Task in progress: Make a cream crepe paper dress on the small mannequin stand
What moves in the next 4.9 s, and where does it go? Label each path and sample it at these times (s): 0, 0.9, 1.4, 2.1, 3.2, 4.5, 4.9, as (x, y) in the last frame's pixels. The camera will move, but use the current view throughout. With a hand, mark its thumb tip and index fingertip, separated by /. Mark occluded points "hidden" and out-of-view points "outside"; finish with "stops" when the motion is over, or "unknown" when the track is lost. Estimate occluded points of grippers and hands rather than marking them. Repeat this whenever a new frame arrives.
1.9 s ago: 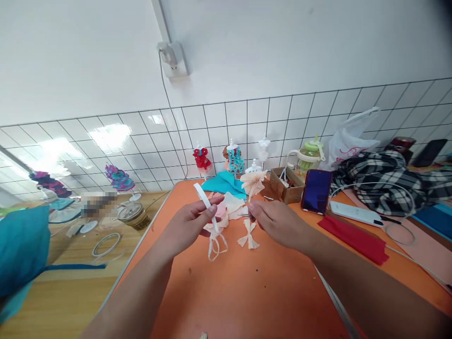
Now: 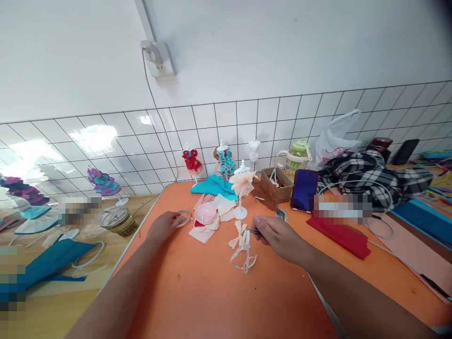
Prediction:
narrow white tape strip: (247, 252) (196, 272) (152, 292) (259, 247) (297, 220) (302, 223) (302, 223)
narrow white tape strip: (239, 251) (182, 276) (128, 289) (250, 243) (161, 253) (210, 249) (245, 257)
small dark thread snips: (255, 232) (219, 249) (228, 230) (235, 225) stops
left hand: (184, 216)/(180, 217) (191, 260)/(194, 269) (126, 290)/(148, 270) (253, 245)/(261, 255) (164, 232)/(176, 218) (218, 257)/(220, 219) (260, 275)/(266, 246)
right hand: (254, 218)/(259, 240) (216, 259)/(220, 248) (228, 218)/(231, 223) (269, 228)/(263, 219) (284, 223)/(291, 223) (328, 191)/(320, 191) (249, 235)/(245, 234)

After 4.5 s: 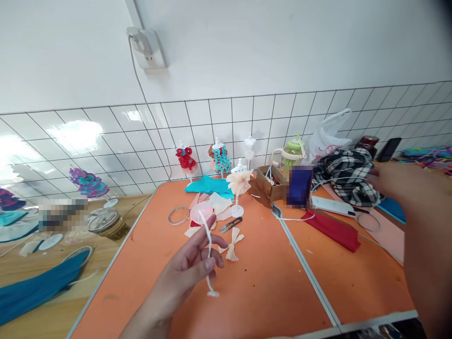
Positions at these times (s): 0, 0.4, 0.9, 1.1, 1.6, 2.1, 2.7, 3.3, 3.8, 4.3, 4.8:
narrow white tape strip: (210, 252) (245, 258) (333, 235) (318, 232) (330, 242) stops
cream crepe paper bow: (232, 245) (232, 245) (232, 245) (232, 245) (230, 243) (231, 245) (230, 247) (229, 246) (235, 240) (231, 252) (239, 226)
left hand: (218, 260)/(218, 220) (261, 275)/(266, 246) (227, 245)/(233, 231) (229, 245)/(233, 235) (227, 247)/(231, 238) (224, 245)/(229, 244) (217, 233)/(222, 231) (228, 250)/(227, 240) (228, 234)/(230, 228) (236, 242)/(231, 245) (229, 239)/(230, 235)
right hand: (325, 189)/(316, 189) (248, 235)/(244, 234) (306, 224)/(308, 227) (289, 228)/(295, 227) (287, 229)/(292, 229) (270, 223)/(273, 222) (243, 239)/(232, 239) (239, 236)/(232, 233) (235, 236)/(239, 234) (234, 242)/(233, 239) (251, 229)/(248, 230)

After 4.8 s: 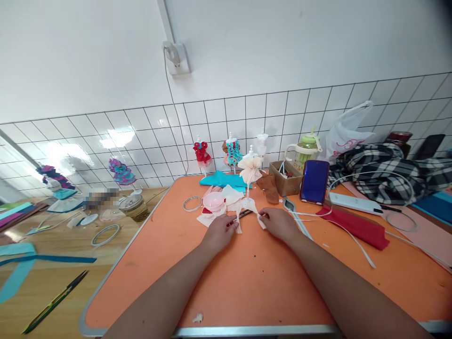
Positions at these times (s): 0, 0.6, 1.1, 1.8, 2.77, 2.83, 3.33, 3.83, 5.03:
cream crepe paper bow: (248, 207) (242, 226) (247, 214) (245, 219) stops
wide cream crepe paper sheet: (232, 195) (232, 195) (232, 195) (225, 198) (224, 201) (225, 203) (242, 198) (275, 254) (252, 247)
small pink plastic dish: (214, 201) (214, 201) (212, 200) (204, 201) (205, 206) (205, 206) (203, 204) stops
left hand: (238, 222)/(239, 220) (235, 225)/(237, 225) (211, 207)/(212, 207) (205, 209)/(206, 208) unknown
right hand: (260, 216)/(258, 219) (247, 228)/(237, 222) (260, 213)/(258, 204) (231, 201)/(228, 193) (236, 205)/(228, 182) (238, 202)/(233, 180) (251, 198)/(248, 186) (238, 226)/(235, 220) (238, 211)/(234, 211)

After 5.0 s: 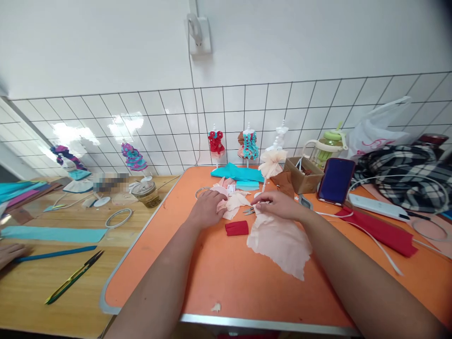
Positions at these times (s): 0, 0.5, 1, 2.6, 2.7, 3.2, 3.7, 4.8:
wide cream crepe paper sheet: (280, 243) (238, 244) stops
long cream crepe paper piece: (237, 202) (237, 202) hidden (236, 195) (235, 196) (240, 189) (253, 193) (243, 202)
small red crepe paper piece: (237, 228) (230, 216) (230, 201) (228, 200) (228, 200) (228, 200) (228, 200) (230, 217)
left hand: (222, 209)/(227, 202) (214, 202)/(214, 207) (212, 204)/(219, 203) (219, 203)/(218, 193) (217, 200)/(217, 191) (220, 203)/(221, 209) (220, 203)/(221, 206) (233, 209)/(226, 178)
right hand: (257, 204)/(251, 204) (235, 215)/(235, 215) (236, 203)/(236, 197) (237, 200)/(239, 190) (237, 199)/(238, 193) (250, 180)/(245, 184) (263, 167)/(261, 175) (243, 189)/(246, 195)

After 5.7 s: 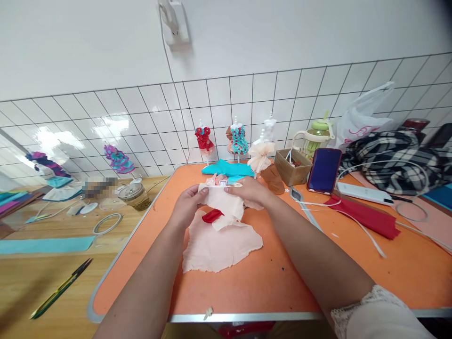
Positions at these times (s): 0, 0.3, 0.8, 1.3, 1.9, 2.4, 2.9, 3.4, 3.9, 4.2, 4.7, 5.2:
long cream crepe paper piece: (225, 202) (219, 210) (232, 217) (227, 219) (227, 217) (228, 216) (227, 222) (225, 215) (237, 186) (249, 183) (252, 179) (266, 163)
left hand: (209, 190)/(213, 189) (203, 191)/(202, 191) (210, 190)/(214, 190) (209, 191)/(213, 190) (208, 190)/(213, 190) (210, 187)/(213, 184) (213, 193)/(215, 189) (205, 187)/(213, 188) (240, 213)/(241, 205) (242, 214)/(244, 203) (237, 210)/(239, 200) (231, 202)/(230, 199)
right hand: (223, 190)/(232, 195) (226, 196)/(227, 191) (221, 203)/(219, 188) (218, 199)/(219, 183) (220, 199)/(218, 171) unknown

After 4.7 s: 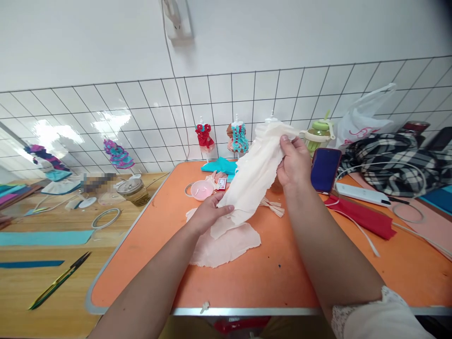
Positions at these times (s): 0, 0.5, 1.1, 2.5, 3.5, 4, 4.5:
long cream crepe paper piece: (252, 176) (266, 161) (228, 207) (212, 187) (211, 190) (242, 215) (270, 219)
left hand: (236, 207)/(238, 197) (230, 199)/(230, 196) (221, 197)/(221, 195) (197, 209)/(200, 210) (203, 183)/(207, 185) (235, 204)/(232, 212) (221, 202)/(220, 200)
right hand: (284, 136)/(284, 135) (302, 134)/(302, 135) (231, 197)/(224, 196) (211, 184)/(214, 184) (221, 190)/(220, 182) (249, 200)/(249, 205) (256, 195)/(248, 204)

